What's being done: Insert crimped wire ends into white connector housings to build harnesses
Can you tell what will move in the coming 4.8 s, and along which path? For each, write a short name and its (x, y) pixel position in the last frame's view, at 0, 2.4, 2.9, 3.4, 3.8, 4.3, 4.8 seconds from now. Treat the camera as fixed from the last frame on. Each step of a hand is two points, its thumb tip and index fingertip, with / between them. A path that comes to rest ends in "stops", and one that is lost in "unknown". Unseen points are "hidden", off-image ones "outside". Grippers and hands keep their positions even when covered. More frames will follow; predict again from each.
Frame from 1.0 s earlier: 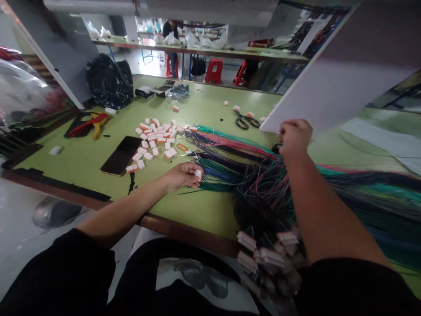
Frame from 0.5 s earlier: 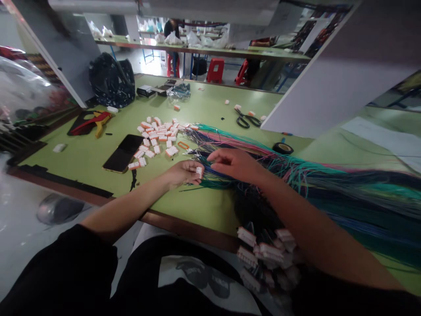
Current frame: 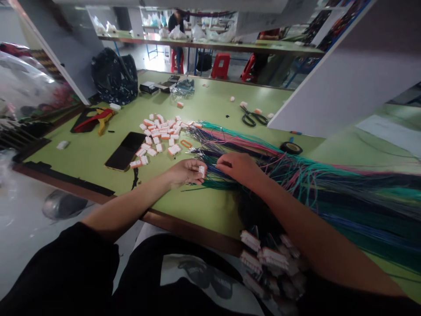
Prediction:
thin crimped wire: hidden (269, 144) (267, 149) (266, 154) (288, 139) (233, 165) (231, 169)
right hand: (216, 165)/(217, 169) (256, 141)/(252, 143) unknown

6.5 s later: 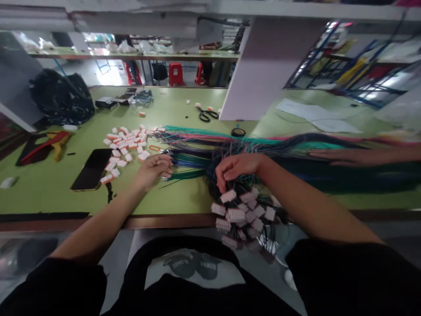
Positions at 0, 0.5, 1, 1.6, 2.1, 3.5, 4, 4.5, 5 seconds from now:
white connector housing: (228, 196) (224, 200) (219, 205) stops
white connector housing: hidden hidden hidden (119, 166) (158, 159) (166, 163) (168, 164) (168, 165) (171, 168)
left hand: (171, 163)/(169, 160) (240, 237)/(233, 196) (151, 181)/(155, 172) (116, 170)/(122, 165) (159, 154)/(160, 155) (169, 165)/(171, 158) (170, 166)/(172, 159) (172, 168)/(171, 162) (175, 170)/(173, 165)
right hand: (224, 181)/(224, 185) (205, 175)/(205, 174) (180, 176)/(180, 180) (178, 175)/(177, 175) (180, 169)/(177, 170) (182, 166)/(181, 172) (182, 167)/(182, 173) (181, 169)/(181, 174) (180, 173)/(180, 177)

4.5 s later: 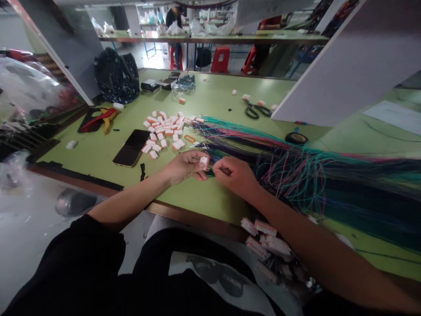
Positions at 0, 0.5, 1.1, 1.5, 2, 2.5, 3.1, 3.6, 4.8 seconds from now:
white connector housing: (204, 162) (206, 165) (196, 169) (200, 165) (203, 164) (205, 164) (206, 166) (204, 175) (206, 165)
blue crimped wire: hidden hidden (221, 162) (221, 159) (225, 166) (223, 169) (221, 171) (226, 175) hidden
dark crimped wire: hidden hidden hidden hidden hidden hidden hidden (232, 158) (226, 166)
left hand: (209, 166)/(207, 159) (212, 169)/(209, 163) (200, 174)/(199, 168) (204, 170)/(204, 164) (206, 168)/(207, 160) (210, 169)/(207, 162) (214, 172)/(207, 167) (208, 182)/(207, 174) (210, 170)/(209, 161)
right hand: (218, 170)/(217, 175) (215, 173)/(215, 178) (221, 164)/(220, 166) (218, 159)/(216, 162) (219, 168)/(216, 173) (217, 170)/(216, 175) (213, 172)/(212, 177) (234, 159)/(231, 162) (222, 168)/(221, 171)

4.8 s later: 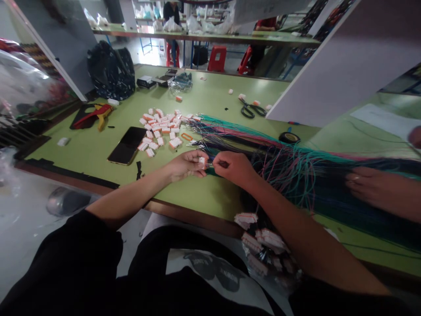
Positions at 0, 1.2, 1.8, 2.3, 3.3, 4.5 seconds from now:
dark crimped wire: hidden hidden hidden (226, 147) (219, 158) (217, 162)
right hand: (218, 166)/(217, 169) (213, 166)/(213, 172) (212, 166)/(213, 172) (226, 147)/(222, 151) (217, 159)/(216, 161) (213, 163)/(214, 167)

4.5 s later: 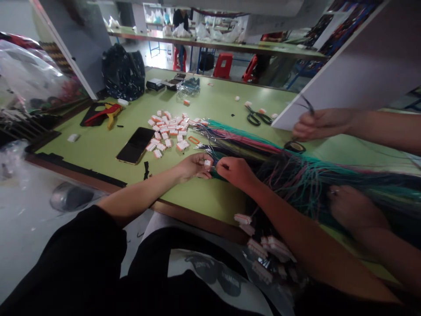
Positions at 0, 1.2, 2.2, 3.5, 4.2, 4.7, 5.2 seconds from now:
dark crimped wire: hidden hidden (237, 146) (231, 165) hidden hidden hidden
right hand: (220, 167)/(220, 172) (228, 156)/(234, 148) (236, 146)/(231, 146) (225, 166)/(223, 166) (231, 155)/(229, 159) (228, 144)/(224, 148) (239, 154)/(236, 154)

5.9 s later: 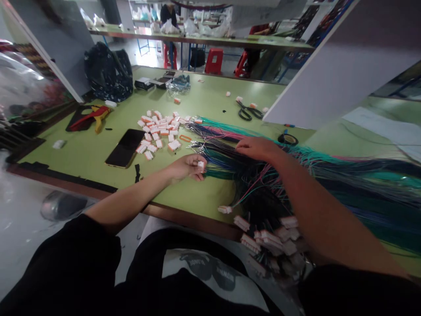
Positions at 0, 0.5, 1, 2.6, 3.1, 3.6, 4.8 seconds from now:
thin crimped wire: (226, 153) (220, 161) (221, 164) hidden hidden hidden hidden
thin crimped wire: hidden hidden hidden hidden (245, 137) hidden (223, 164)

